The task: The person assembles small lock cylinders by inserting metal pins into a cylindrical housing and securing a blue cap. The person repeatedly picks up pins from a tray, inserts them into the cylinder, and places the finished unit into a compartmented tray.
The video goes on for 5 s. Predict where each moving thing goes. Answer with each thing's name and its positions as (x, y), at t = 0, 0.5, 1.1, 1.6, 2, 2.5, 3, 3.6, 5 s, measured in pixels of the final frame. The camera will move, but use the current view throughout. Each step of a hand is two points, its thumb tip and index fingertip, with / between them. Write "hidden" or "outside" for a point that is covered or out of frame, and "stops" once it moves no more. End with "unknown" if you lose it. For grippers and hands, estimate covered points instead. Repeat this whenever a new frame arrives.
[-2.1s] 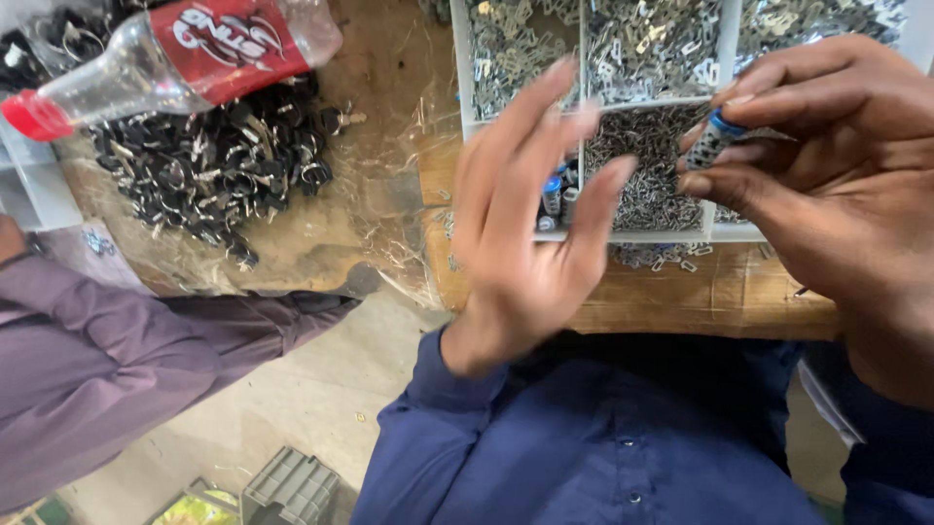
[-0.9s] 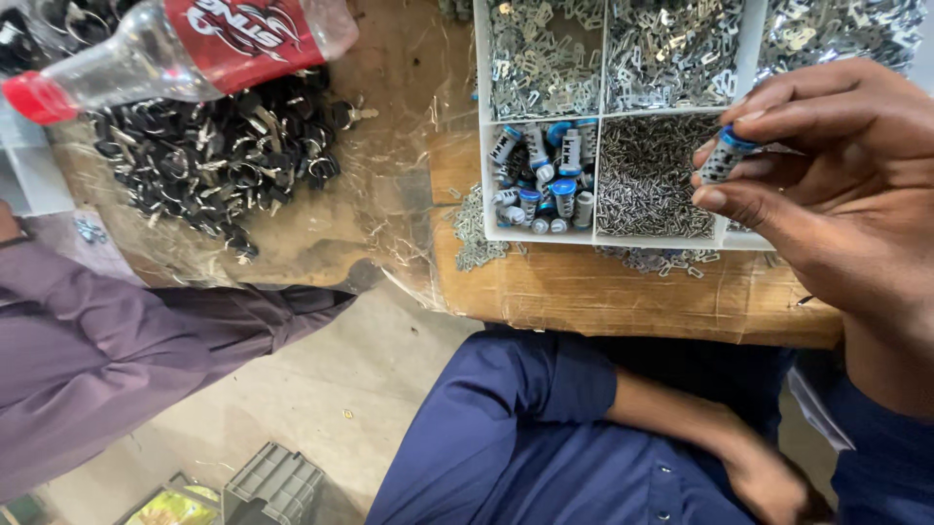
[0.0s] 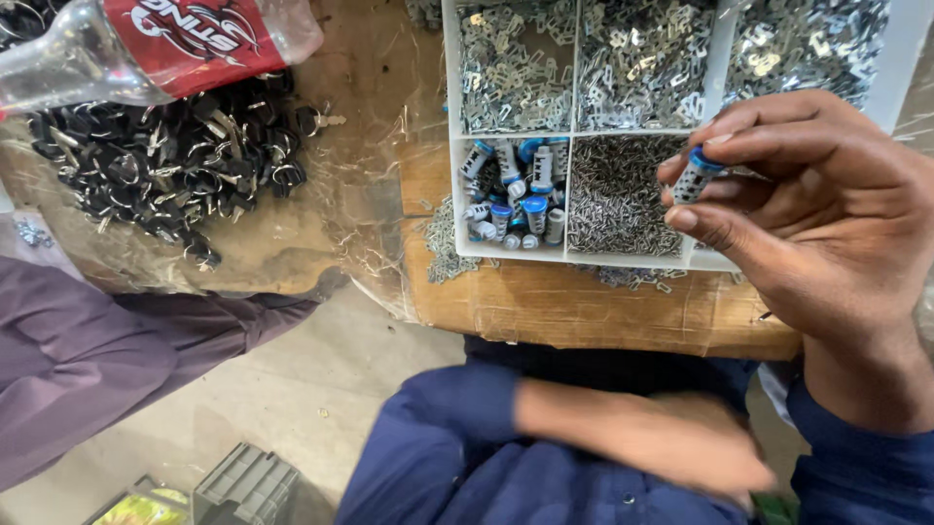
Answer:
silver lock cylinder with blue cap: (693, 175) (718, 155) (701, 184) (693, 186) (689, 183) (682, 186) (710, 157) (692, 183) (694, 179)
left hand: (715, 494)/(720, 475) (649, 183)/(637, 167) (667, 190)/(663, 178) (674, 198)/(666, 173) (662, 193)/(661, 172) (660, 196)/(656, 176) (643, 189)/(641, 168) (671, 192)/(664, 173) (670, 188)/(660, 182)
right hand: (685, 201)/(716, 155) (691, 188)/(743, 129) (684, 201)/(743, 156) (677, 209)/(714, 177) (674, 206)/(723, 172) (670, 215)/(702, 191) (695, 185)/(742, 128) (687, 199)/(731, 163) (684, 195)/(723, 167)

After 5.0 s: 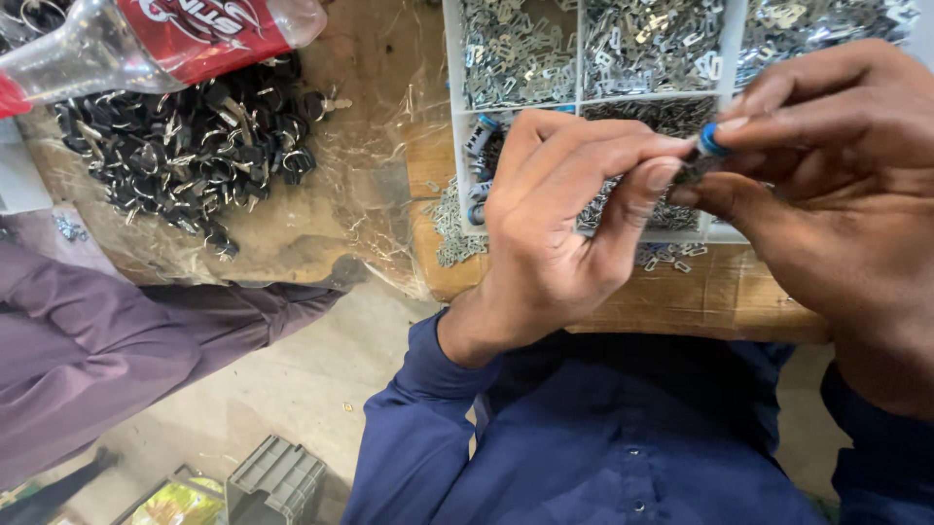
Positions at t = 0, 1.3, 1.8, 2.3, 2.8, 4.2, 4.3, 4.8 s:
silver lock cylinder with blue cap: (703, 150) (689, 179) (717, 143) (730, 140) (701, 162) (794, 433) (788, 413) outside
left hand: (673, 158)/(662, 151) (667, 186)/(656, 166) (673, 159)/(655, 148) (661, 154)/(656, 147) (663, 176)/(642, 165) outside outside (783, 420)/(809, 404)
right hand: (694, 168)/(734, 135) (691, 194)/(724, 175) (706, 167)/(764, 114) (702, 162)/(773, 102) (691, 182)/(735, 156) (780, 449)/(819, 432) (772, 436)/(808, 418) (906, 403)/outside

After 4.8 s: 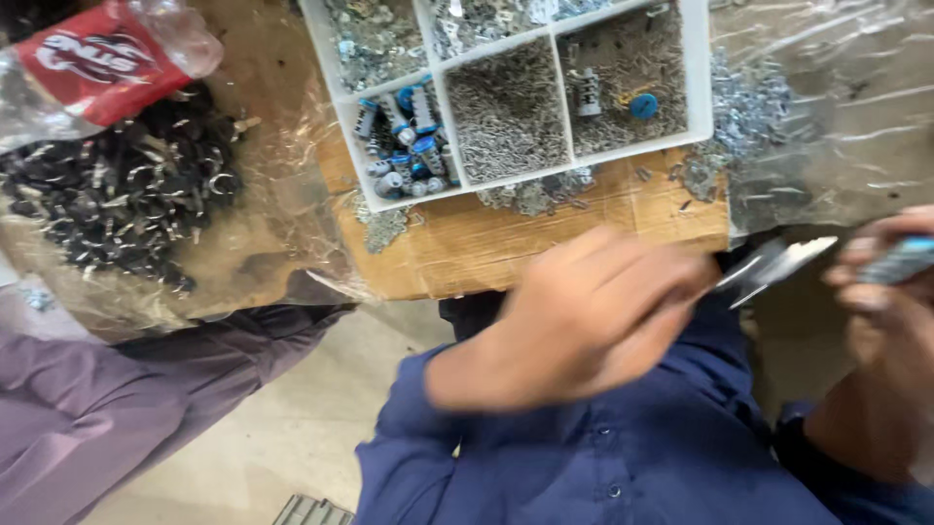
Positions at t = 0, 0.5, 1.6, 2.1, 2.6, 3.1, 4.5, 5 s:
silver lock cylinder with blue cap: (897, 262) (796, 218) (588, 305) (559, 329) (566, 305) (595, 319) (673, 313) (605, 298)
pair of black-headed keys on a ring: (759, 268) (718, 208) stops
left hand: (666, 296)/(678, 271) (565, 274)/(584, 244) (538, 318)/(536, 302) (461, 306)/(421, 276) (474, 309)/(463, 303) (583, 308)/(582, 298) (594, 266)/(593, 227) (537, 293)/(525, 283)
right hand: (840, 284)/(894, 238) (757, 255)/(832, 201) (584, 324)/(591, 291) (561, 349)/(559, 313) (567, 325)/(571, 284) (597, 328)/(598, 291) (664, 325)/(679, 288) (605, 316)/(610, 274)

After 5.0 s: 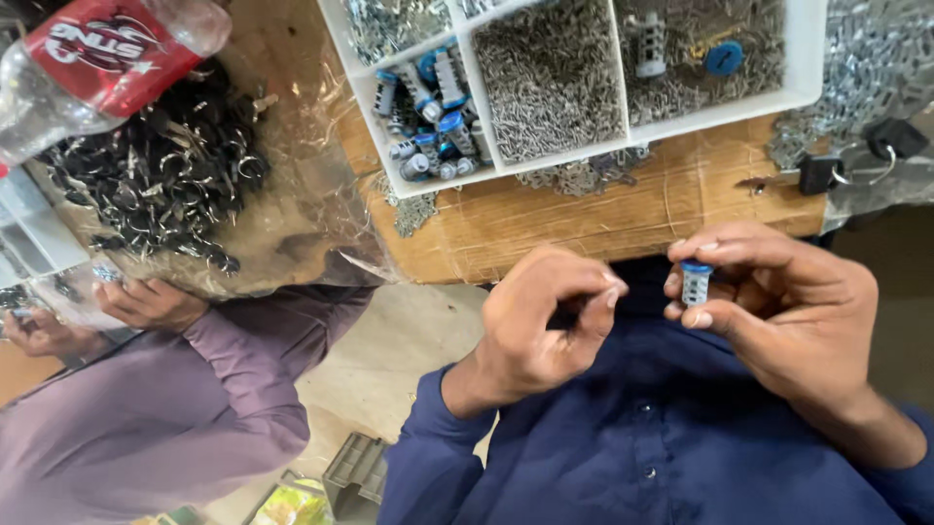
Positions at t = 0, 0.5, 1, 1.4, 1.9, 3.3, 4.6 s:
silver lock cylinder with blue cap: (695, 284) (684, 293) (670, 295) (737, 252) (710, 292) (697, 333) (638, 247)
left hand: (614, 286)/(601, 277) (653, 306)/(661, 298) (521, 277)/(490, 252) (509, 291)/(489, 250) (519, 269)/(519, 254) (547, 253)/(532, 235) (495, 256)/(491, 243)
right hand: (693, 305)/(702, 256) (688, 317)/(695, 269) (672, 327)/(665, 279) (738, 277)/(754, 233) (712, 318)/(732, 283) (686, 347)/(698, 318) (646, 263)/(636, 214)

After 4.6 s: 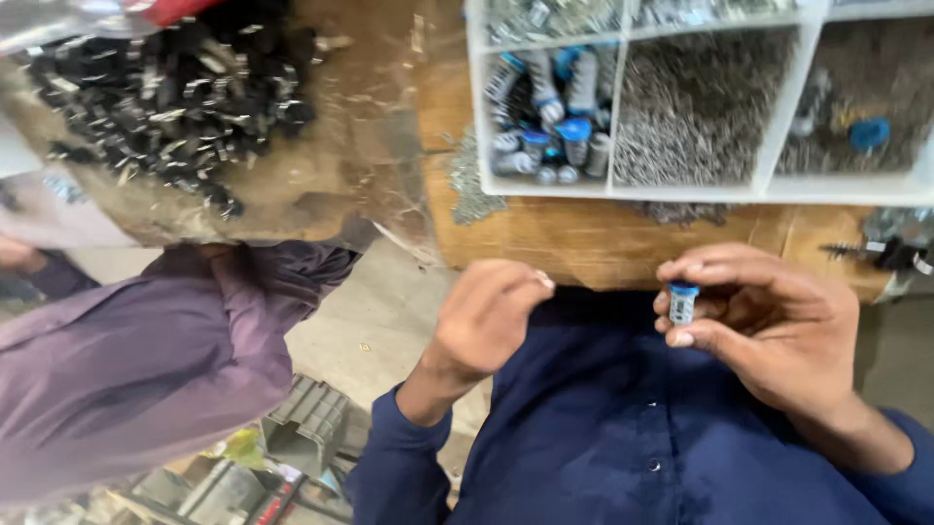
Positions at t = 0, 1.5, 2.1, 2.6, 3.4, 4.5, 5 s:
silver lock cylinder with blue cap: (682, 305) (685, 393) (747, 341) (740, 345) (745, 358) (859, 369) (853, 394)
left hand: (537, 281)/(540, 271) (683, 400)/(691, 384) (652, 300)/(659, 306) (721, 362)/(767, 365) (735, 384)/(789, 406) (835, 330)/(899, 291) (801, 312)/(840, 255)
right hand: (684, 322)/(690, 274) (686, 400)/(689, 364) (739, 362)/(768, 318) (745, 359)/(756, 320) (737, 380)/(760, 340) (833, 395)/(874, 351) (828, 407)/(877, 365)

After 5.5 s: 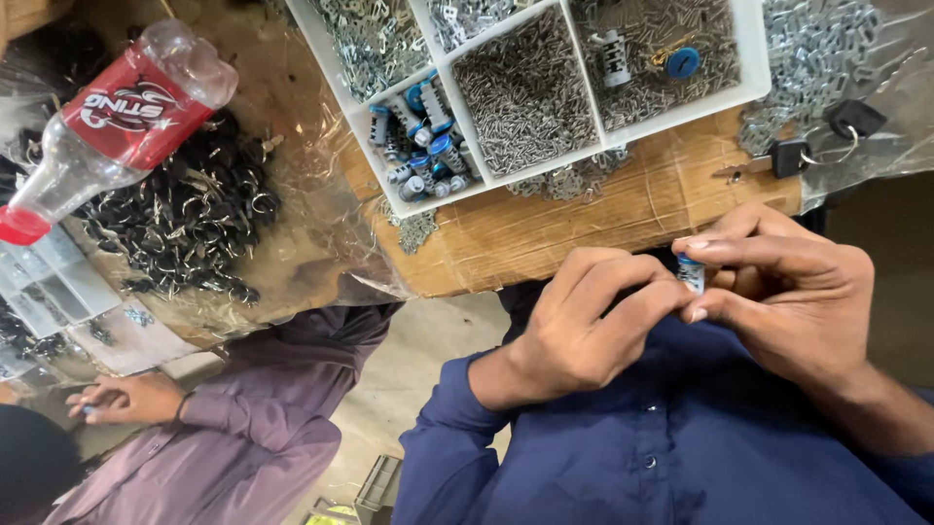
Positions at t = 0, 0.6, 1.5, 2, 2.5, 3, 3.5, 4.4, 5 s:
silver lock cylinder with blue cap: (690, 276) (656, 293) (604, 319) (545, 127) (542, 58) (548, 64) (546, 66) (555, 44) (535, 67)
pair of black-headed keys on a ring: (819, 143) (776, 167) (554, 347) hidden hidden hidden hidden hidden hidden
left hand: (654, 299)/(677, 288) (750, 197)/(749, 170) (502, 323)/(494, 305) (477, 198)/(452, 163) (494, 109)/(477, 106) (493, 85)/(472, 83) (505, 86)/(470, 81) (503, 90)/(484, 82) (515, 98)/(484, 73)
right hand: (688, 302)/(696, 249) (789, 237)/(785, 211) (624, 313)/(613, 293) (560, 93)/(533, 51) (546, 80)/(536, 20) (562, 91)/(562, 31) (555, 91)/(552, 48) (565, 63)/(561, 11) (553, 73)/(550, 45)

